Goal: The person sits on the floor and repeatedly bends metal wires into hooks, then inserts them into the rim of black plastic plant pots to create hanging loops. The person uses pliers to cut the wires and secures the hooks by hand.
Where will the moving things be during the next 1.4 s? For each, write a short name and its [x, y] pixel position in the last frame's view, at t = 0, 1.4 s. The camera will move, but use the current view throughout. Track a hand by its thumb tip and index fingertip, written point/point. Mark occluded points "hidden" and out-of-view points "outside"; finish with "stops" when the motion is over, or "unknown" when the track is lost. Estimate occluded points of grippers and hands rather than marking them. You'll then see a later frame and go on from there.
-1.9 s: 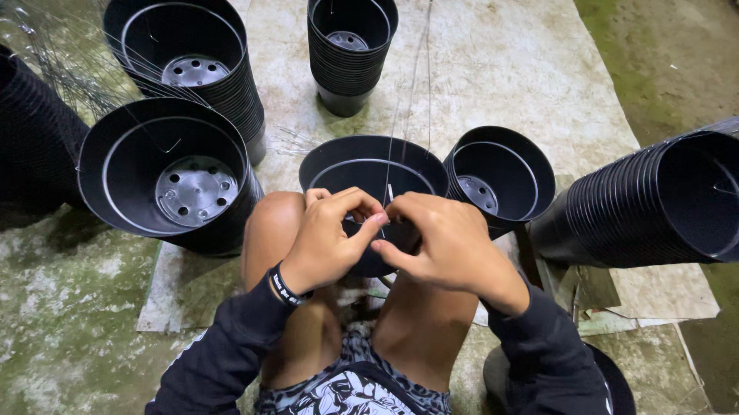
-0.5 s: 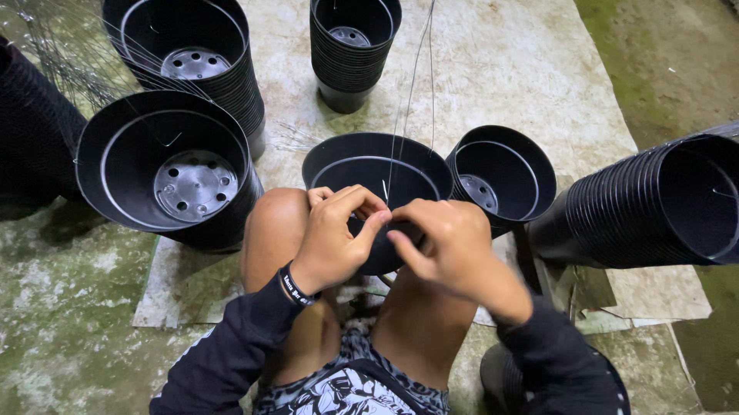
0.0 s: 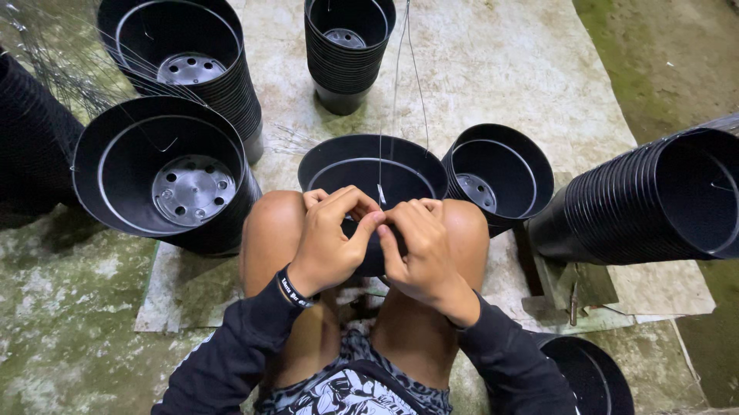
black plastic plant pot: [372, 190] [383, 237]
metal wire hanger: [390, 133] [407, 71]
left hand: [380, 215]/[376, 218] [321, 200]/[312, 158]
right hand: [381, 227]/[382, 222] [459, 179]/[457, 190]

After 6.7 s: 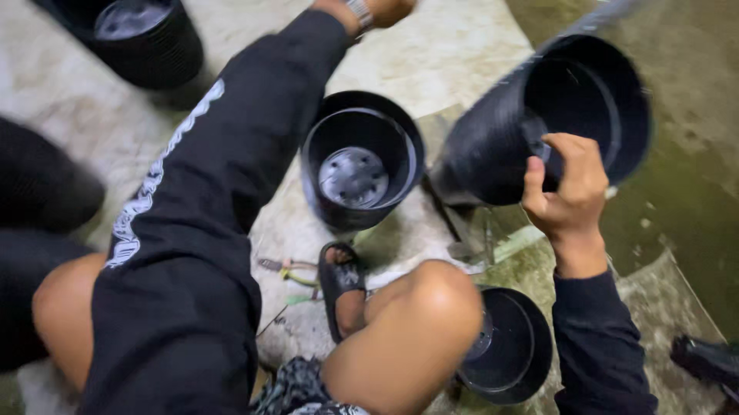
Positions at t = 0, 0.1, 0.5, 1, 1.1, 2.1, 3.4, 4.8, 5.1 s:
metal wire hanger: hidden hidden hidden hidden hidden [214, 159] [255, 222] [231, 224] [234, 231]
right hand: [526, 155]/[539, 141] [486, 151]/[491, 137] [272, 190]/[266, 179] [300, 194]/[282, 172] [305, 191]/[287, 169] [300, 232]/[290, 205] [283, 254]/[263, 248] [314, 249]/[308, 228] [324, 277]/[307, 259]

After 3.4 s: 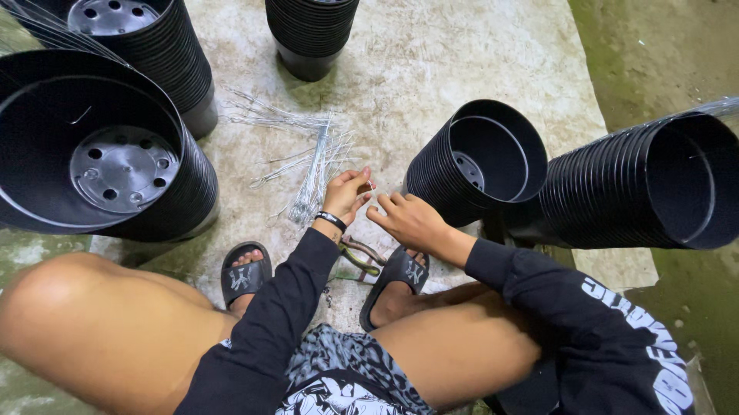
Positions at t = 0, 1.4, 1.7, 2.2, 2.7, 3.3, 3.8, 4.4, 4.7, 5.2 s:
metal wire hanger: [372, 187] [360, 180] [361, 186] [345, 198] [338, 195] [406, 195] [413, 194] [416, 223] stops
left hand: [370, 164]/[365, 173] [292, 124]/[294, 130] [282, 122]/[283, 128] [283, 132]/[280, 137] [338, 145]/[335, 149] [404, 211]/[400, 204] [406, 197]/[401, 195] [411, 221]/[407, 219] [413, 227]/[409, 226] [412, 229]/[407, 228]
right hand: [387, 221]/[375, 210] [426, 224]/[424, 205] [426, 251]/[419, 230] [424, 274]/[398, 256] [401, 255]/[391, 233] [412, 214]/[417, 208] [423, 194]/[430, 192] [418, 209]/[420, 232] [421, 227]/[422, 245] [418, 230]/[425, 247]

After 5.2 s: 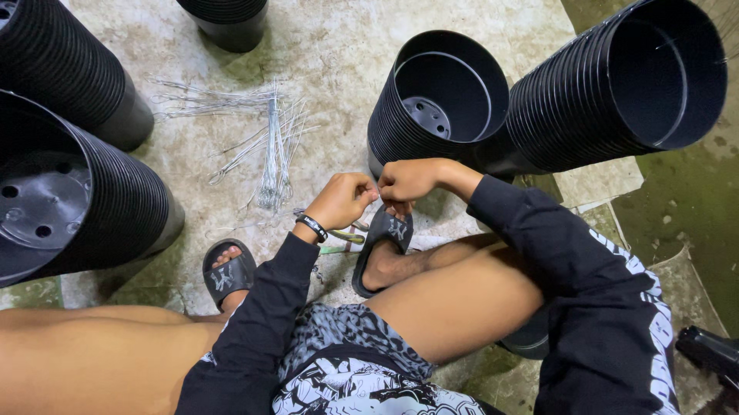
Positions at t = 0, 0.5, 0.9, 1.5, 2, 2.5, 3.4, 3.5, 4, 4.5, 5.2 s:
metal wire hanger: [378, 193] [362, 192] [344, 187] [316, 219] [329, 205] [340, 215] [287, 179] [288, 178] [279, 178] stops
left hand: [375, 194]/[371, 194] [366, 190]/[364, 190] [345, 188]/[345, 187] [314, 204]/[313, 206] [319, 220]/[318, 219] [336, 237]/[330, 238] [251, 149]/[242, 138] [250, 147]/[241, 137] [264, 156]/[263, 145] [265, 158]/[263, 142] [274, 159]/[274, 155]
right hand: [382, 194]/[394, 210] [370, 192]/[381, 193] [345, 194]/[353, 193] [312, 221]/[318, 215] [340, 199]/[343, 197] [351, 193]/[354, 193] [311, 205]/[327, 217] [309, 206]/[325, 218] [281, 171]/[276, 162] [276, 169]/[274, 171] [275, 172]/[279, 173]

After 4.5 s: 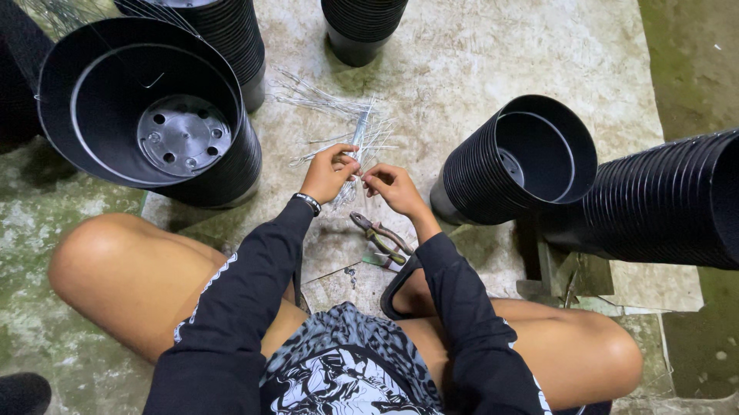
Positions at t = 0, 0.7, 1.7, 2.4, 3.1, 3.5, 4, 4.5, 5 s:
left hand: [358, 163]/[361, 149] [366, 166]/[366, 163] [367, 168]/[366, 168] [368, 176]/[367, 178] [369, 175]/[369, 166] [362, 165]/[363, 156] [362, 165]/[366, 152] stops

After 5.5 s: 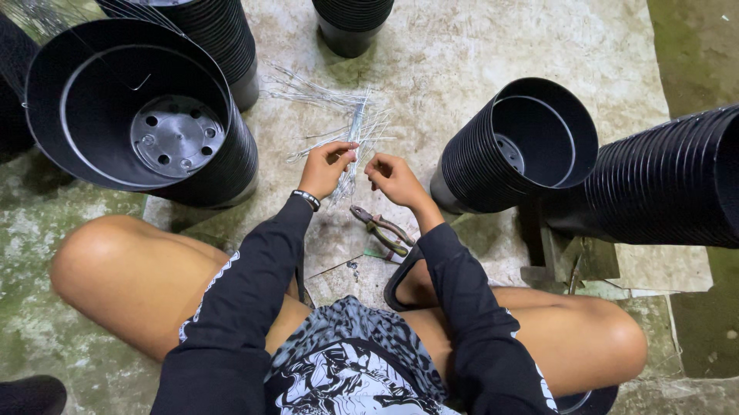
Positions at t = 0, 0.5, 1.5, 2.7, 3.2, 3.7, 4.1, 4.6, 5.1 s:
metal wire hanger: [361, 167] [363, 170] [367, 174] [381, 127] [386, 140] [393, 146] [392, 147] [383, 131] [398, 139]
left hand: [356, 152]/[360, 143] [364, 156]/[367, 151] [373, 167]/[365, 168] [376, 102]/[375, 106] [381, 132]/[383, 128] [387, 137]/[385, 134] [387, 138]/[387, 131] [350, 86]/[352, 91] [342, 81]/[341, 87]
right hand: [362, 168]/[364, 171] [353, 170]/[359, 174] [364, 160]/[372, 165] [374, 135]/[385, 117] [389, 129]/[390, 128] [393, 127]/[401, 137] [390, 127]/[391, 137] [468, 167]/[455, 189] [474, 186]/[467, 203]

